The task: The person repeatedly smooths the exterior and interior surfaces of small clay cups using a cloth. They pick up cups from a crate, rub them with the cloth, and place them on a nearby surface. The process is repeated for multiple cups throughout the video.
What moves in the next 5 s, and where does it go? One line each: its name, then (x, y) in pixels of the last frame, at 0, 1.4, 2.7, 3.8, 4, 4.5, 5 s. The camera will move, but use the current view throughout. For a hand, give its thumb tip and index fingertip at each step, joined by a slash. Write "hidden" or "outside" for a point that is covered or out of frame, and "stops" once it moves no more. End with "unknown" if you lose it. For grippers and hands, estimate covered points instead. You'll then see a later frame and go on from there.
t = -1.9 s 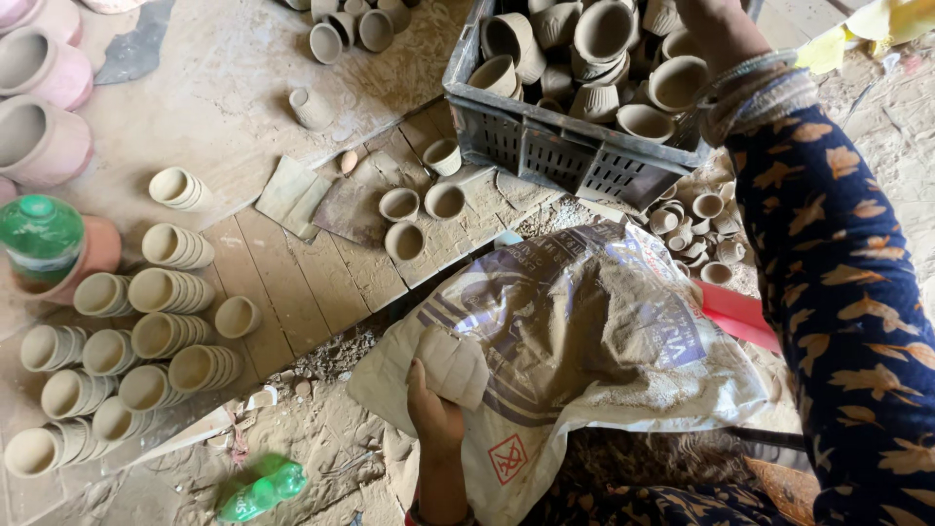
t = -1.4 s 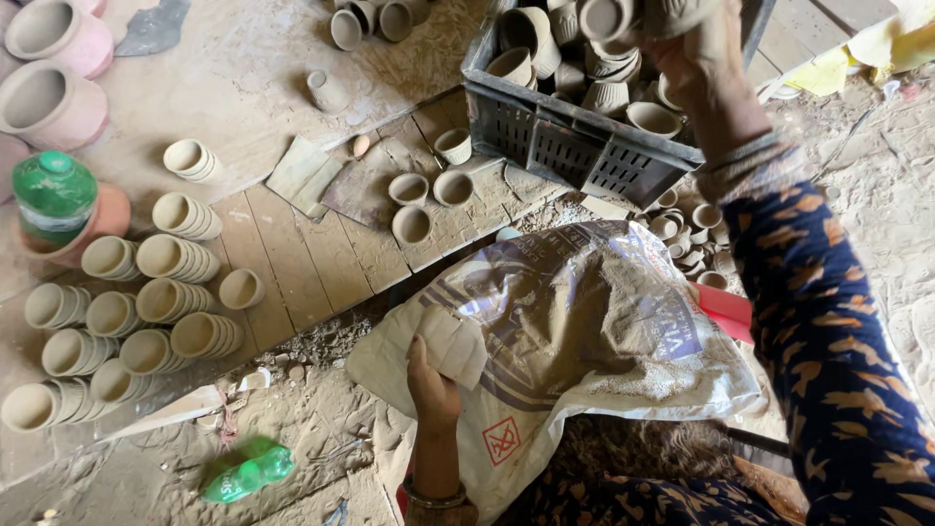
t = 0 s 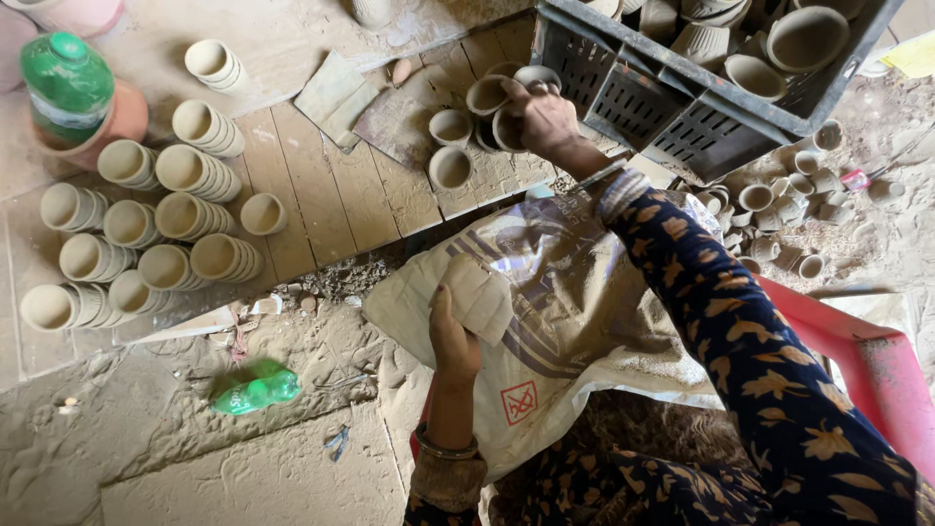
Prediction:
folded beige cloth: (476, 298) (479, 296) (525, 275) (772, 311) (741, 312) (748, 299) (691, 312)
ribbed clay cup: (514, 129) (567, 158) (673, 242) hidden hidden hidden (685, 296)
wide clay cup: (489, 96) (510, 114) stops
clay cup: (538, 82) (559, 88) stops
left hand: (442, 288)/(460, 265) (441, 284)/(463, 263) (529, 299)/(518, 262) (804, 319)/(795, 256) (801, 346)/(828, 296) (759, 305)/(767, 255) (687, 279)/(677, 244)
right hand: (528, 131)/(511, 89) (591, 154)/(562, 144) (695, 198)/(642, 228) (710, 278)/(683, 277) (708, 280)/(685, 284) (704, 286)/(671, 285) (707, 295)/(684, 282)

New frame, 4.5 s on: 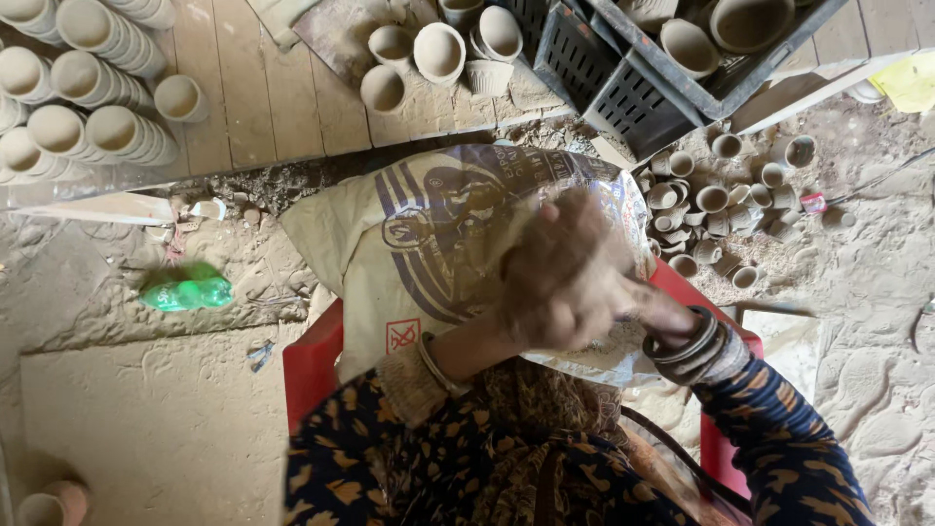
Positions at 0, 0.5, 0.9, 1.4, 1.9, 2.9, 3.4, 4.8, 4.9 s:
folded beige cloth: (567, 263) (536, 276) (535, 273) (533, 268) (543, 268) (544, 266) (509, 270) (507, 224) (508, 223)
ribbed clay cup: hidden (548, 263) (545, 266) (542, 270) (559, 276) (572, 267) (533, 277) (587, 252) (586, 243)
left hand: (575, 270)/(591, 222) (532, 241)/(539, 208) (584, 343)/(615, 315) (527, 247)/(539, 210) (528, 238)/(543, 212) (550, 241)/(568, 214) (531, 209)/(567, 206) (566, 244)/(582, 237) (585, 254)/(602, 233)
right hand: (565, 255)/(547, 253) (563, 264)/(554, 251) (542, 306)/(535, 318) (554, 287)/(543, 252) (542, 276)/(553, 257) (546, 279)/(542, 245) (542, 276)/(540, 254) (602, 208)/(564, 222) (603, 208)/(568, 214)

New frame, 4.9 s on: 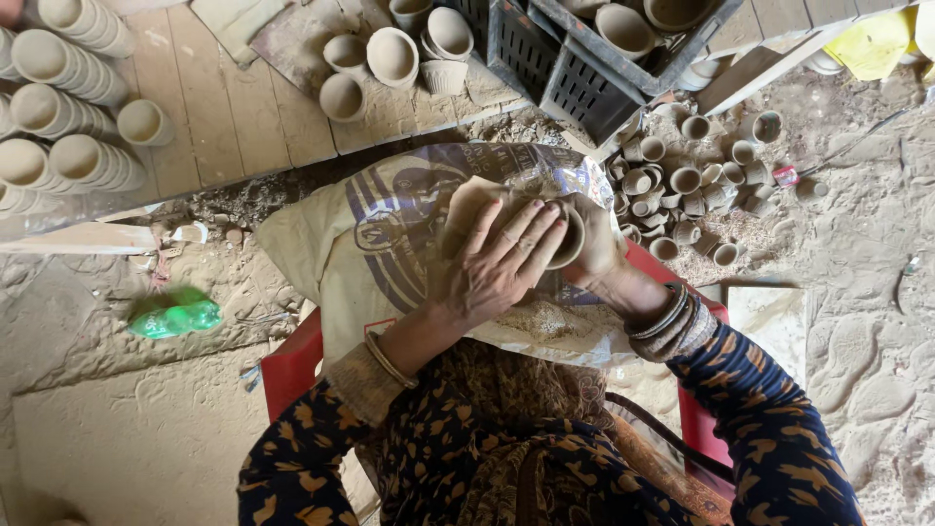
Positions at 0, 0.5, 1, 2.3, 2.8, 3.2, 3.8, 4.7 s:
folded beige cloth: (479, 216) (543, 254) (528, 276) (489, 239) (553, 262) (494, 239) (465, 233) (538, 246)
ribbed clay cup: (560, 234) (563, 226) (545, 247) (548, 243) (551, 228) (541, 221) (566, 211) (549, 221)
left hand: (556, 242)/(569, 220) (545, 254)/(548, 235) (547, 256)/(547, 238) (532, 255)/(528, 248) (541, 240)/(539, 224) (542, 224)/(546, 214) (463, 249)/(467, 222) (550, 263)/(559, 247)
right hand: (573, 198)/(540, 206) (546, 233)/(562, 202) (529, 213)/(514, 213) (546, 215)/(536, 203) (552, 204)/(544, 202) (531, 216)/(526, 193) (579, 176)/(544, 180) (549, 209)/(542, 199)

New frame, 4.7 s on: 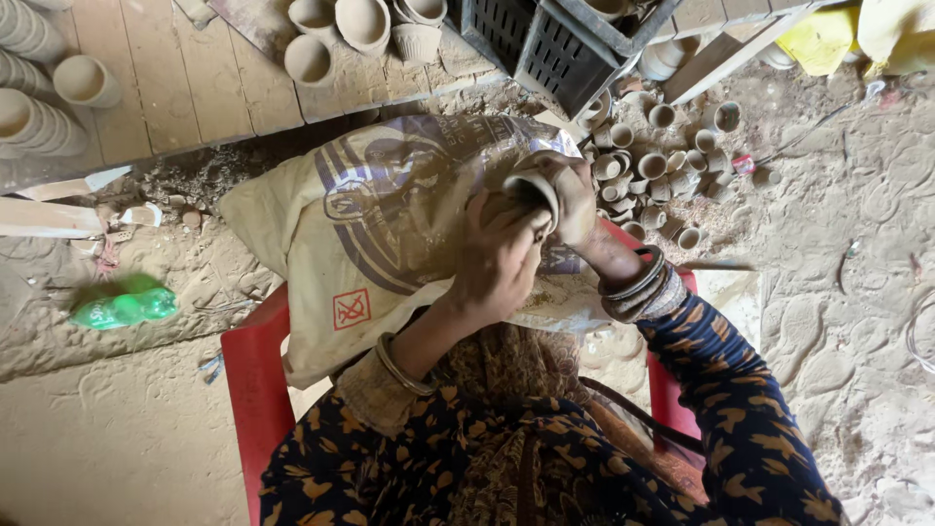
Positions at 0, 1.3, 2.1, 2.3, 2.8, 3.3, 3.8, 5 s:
folded beige cloth: (523, 219) (450, 213) (530, 258) (497, 220) (511, 240) (518, 216) (480, 216) (408, 208)
ribbed clay cup: (533, 196) (532, 206) (528, 214) (515, 198) (528, 208) (523, 183) (531, 205) (556, 205)
left hand: (534, 236)/(544, 221) (446, 238)/(463, 208) (526, 234)/(521, 218) (524, 229)/(523, 199) (537, 261)/(527, 227) (544, 218)/(537, 200) (524, 217)/(523, 211) (420, 224)/(413, 205)
right hand: (534, 184)/(526, 174) (564, 200)/(529, 199) (531, 190)/(514, 178) (542, 176)/(523, 166) (517, 194)/(516, 174) (554, 171)/(533, 164) (509, 191)/(520, 168) (582, 155)/(527, 175)

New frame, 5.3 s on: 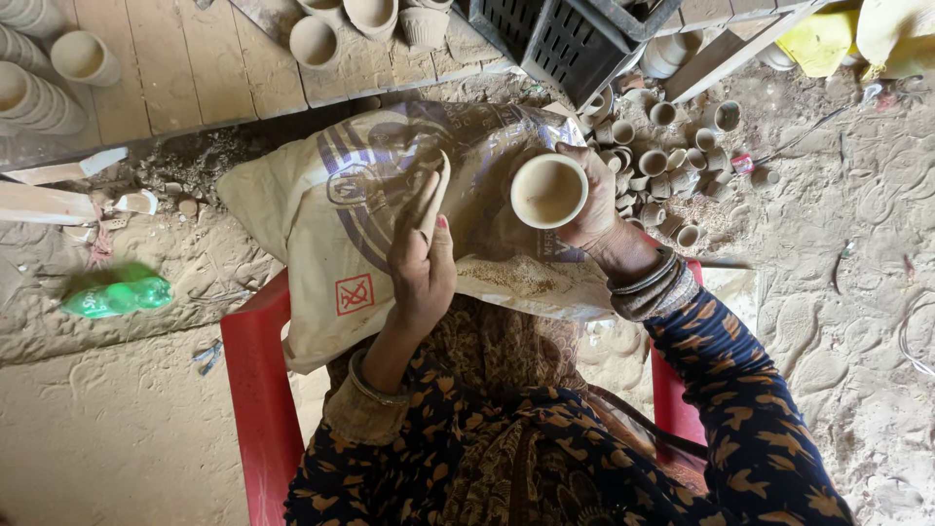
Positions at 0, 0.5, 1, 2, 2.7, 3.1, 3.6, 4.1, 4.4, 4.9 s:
folded beige cloth: (434, 197) (472, 218) (444, 201) (450, 204) (455, 176) (451, 165) (444, 186) (462, 199) (473, 200) (473, 181)
ribbed clay cup: (549, 191) (499, 197) (498, 190) (493, 174) (489, 188) (499, 180) (476, 207) (489, 178) (496, 171) (493, 189)
left hand: (439, 222)/(434, 188) (435, 186)/(442, 170) (428, 193)/(447, 172) (427, 212)/(445, 184) (474, 182)/(443, 131) (463, 186)/(454, 141) (427, 182)/(443, 167) (470, 204)/(447, 155) (474, 189)/(452, 142) (476, 176)/(450, 126)
right hand: (573, 143)/(533, 155) (494, 205)/(492, 180) (493, 231)/(499, 162) (516, 192)/(506, 175) (503, 213)/(490, 203) (501, 210)/(487, 202) (499, 226)/(485, 212) (500, 212)/(489, 202) stops

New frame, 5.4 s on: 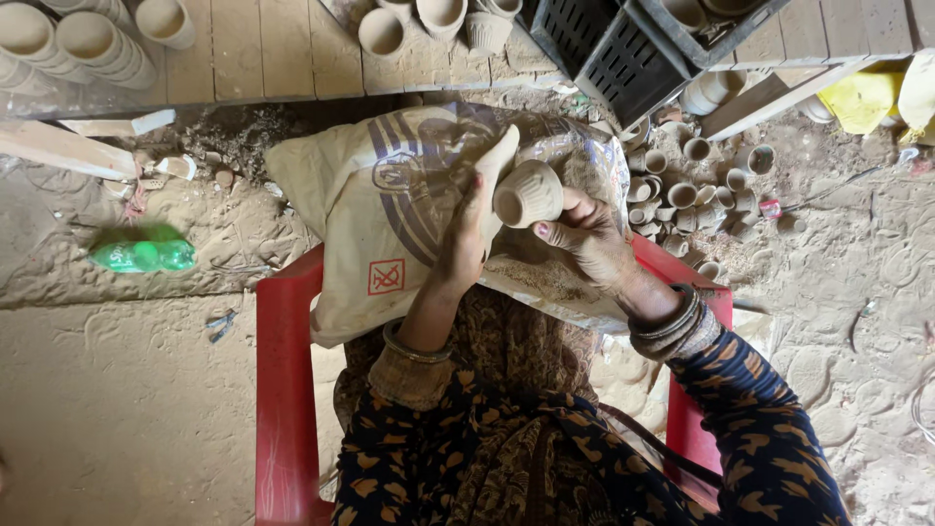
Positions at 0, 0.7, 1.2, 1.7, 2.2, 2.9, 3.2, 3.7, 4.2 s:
folded beige cloth: (494, 178) (522, 180) (529, 209) (482, 206) (522, 213) (530, 221) (520, 215) (491, 187) (541, 217)
ribbed clay cup: (529, 194) (542, 208) (543, 210) (523, 215) (540, 216) (547, 215) (537, 222) (525, 219) (552, 224)
left hand: (469, 181)/(500, 151) (515, 162)/(505, 112) (530, 198)/(521, 155) (502, 197)/(517, 173) (523, 199)/(522, 168) (530, 227)/(516, 183) (520, 215)/(512, 181) (506, 202)/(506, 180) (508, 213)/(506, 183)
right hand: (545, 230)/(538, 203) (538, 230)/(527, 223) (540, 230)/(531, 222) (534, 244)/(523, 225) (533, 236)/(523, 227) (546, 238)/(530, 224) (541, 243)/(526, 232) (543, 245)/(530, 224) (545, 247)/(527, 243)

